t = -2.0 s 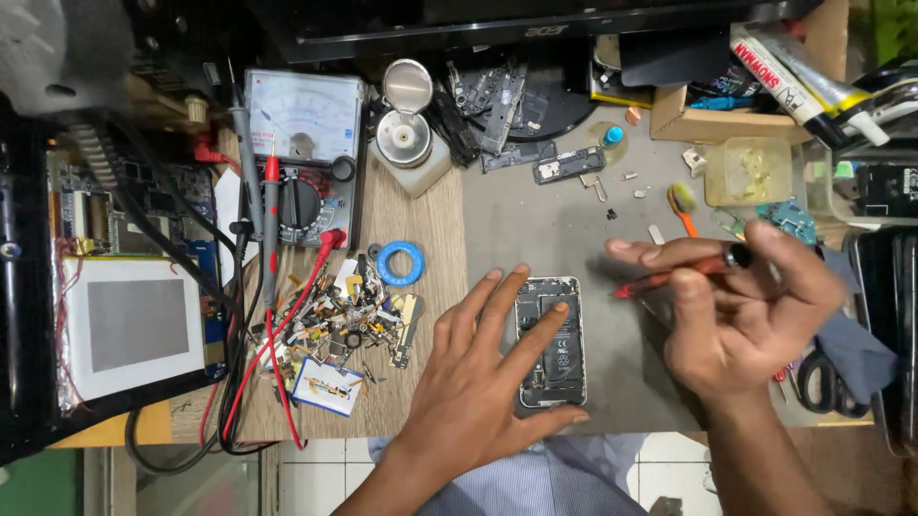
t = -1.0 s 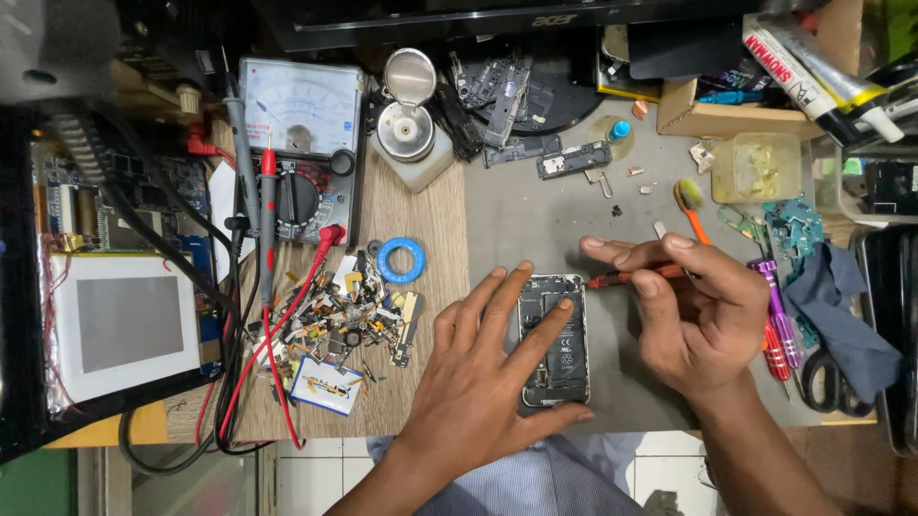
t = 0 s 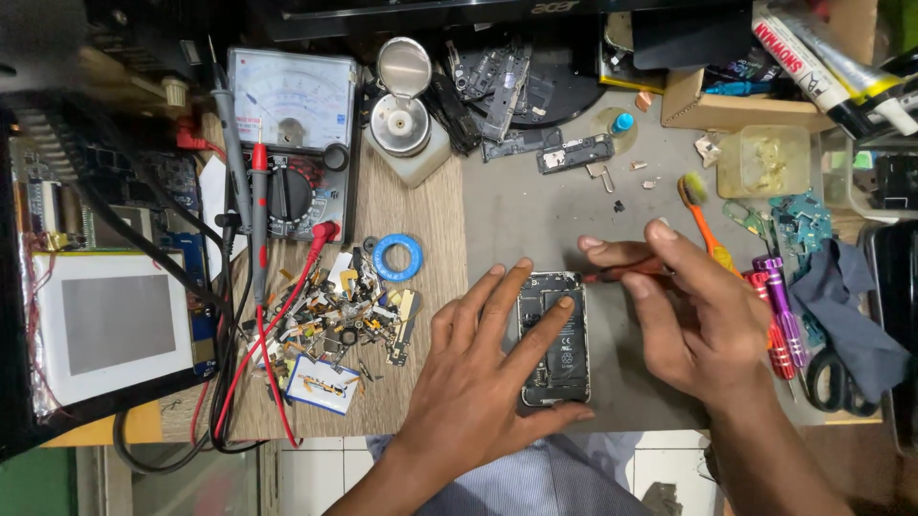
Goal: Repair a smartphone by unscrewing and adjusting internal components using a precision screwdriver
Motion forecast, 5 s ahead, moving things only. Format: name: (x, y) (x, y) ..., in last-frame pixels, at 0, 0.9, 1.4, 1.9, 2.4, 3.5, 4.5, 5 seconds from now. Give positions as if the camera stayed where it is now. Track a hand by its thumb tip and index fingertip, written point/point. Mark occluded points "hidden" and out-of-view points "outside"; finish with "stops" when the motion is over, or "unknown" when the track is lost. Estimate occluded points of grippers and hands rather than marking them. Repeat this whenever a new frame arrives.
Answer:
red precision screwdriver: (641, 269) (642, 278) (651, 284) (645, 273) (683, 253) (755, 203) (745, 240) (742, 262)
opened smartphone: (554, 338) (552, 340) (553, 344) (552, 345) (554, 344) (618, 381) stops
left hand: (590, 410)/(567, 304) (590, 413)/(569, 305) (591, 413)/(567, 305) (591, 413)/(567, 305) (595, 426)/(567, 308) (652, 286)/(632, 221) (642, 305)/(623, 243) (605, 323)/(581, 250)
right hand: (635, 276)/(653, 233) (633, 284)/(657, 257) (614, 287)/(672, 252) (626, 276)/(688, 242) (679, 254)/(753, 216) (748, 195)/(833, 156) (716, 220)/(707, 203) (692, 305)/(701, 278)

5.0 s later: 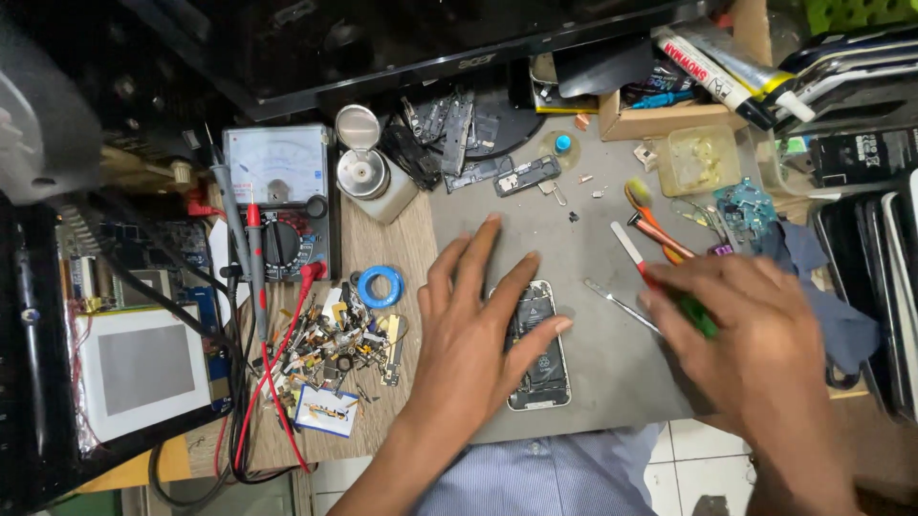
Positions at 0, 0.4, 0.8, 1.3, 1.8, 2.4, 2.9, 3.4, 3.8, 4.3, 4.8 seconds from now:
opened smartphone: (536, 347) (525, 344) (526, 342) (511, 342) (504, 338) (504, 336) (503, 340) (508, 339) stops
red-grip metal tweezers: (640, 264) (640, 264) (643, 275) (663, 275) (592, 361) (577, 361) (593, 358) (608, 346) (618, 311) (609, 310) (624, 318)
small black phone component: hidden hidden hidden hidden hidden hidden (555, 280) (574, 268) (585, 238) (577, 238) (578, 241)
left hand: (564, 323)/(535, 260) (531, 320)/(519, 274) stops
right hand: (650, 298)/(653, 272) (638, 339)/(628, 309) (677, 327)/(671, 293) (690, 315)/(682, 280) (580, 348)/(590, 340) (564, 348)/(570, 341) (581, 342)/(589, 339) (596, 328)/(602, 327) (608, 293)/(612, 297) (594, 293)/(599, 295) (611, 294)/(625, 297)

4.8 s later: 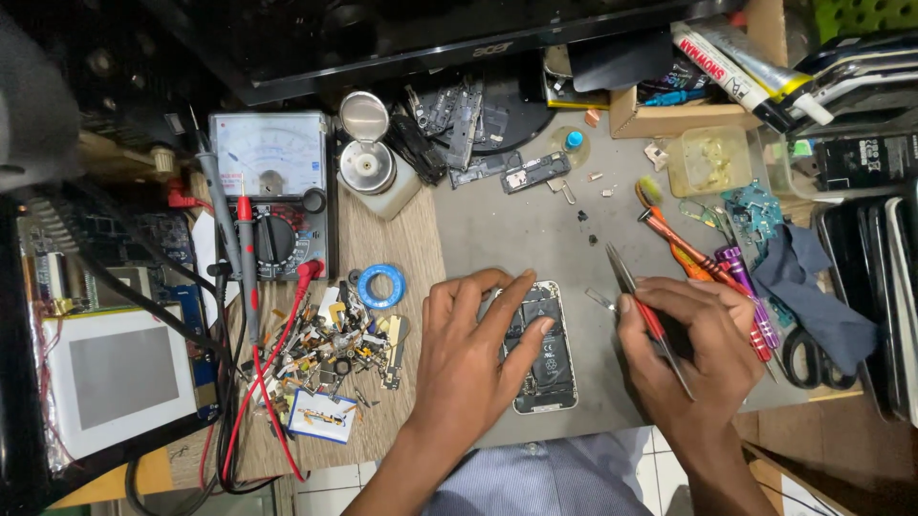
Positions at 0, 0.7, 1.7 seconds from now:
red-grip metal tweezers: (650, 321) (657, 343) (672, 400)
left hand: (547, 322)/(534, 277) (567, 366)/(525, 273) (531, 391)/(541, 308)
right hand: (626, 294)/(643, 298) (628, 326)/(650, 322) (640, 385)/(638, 365)

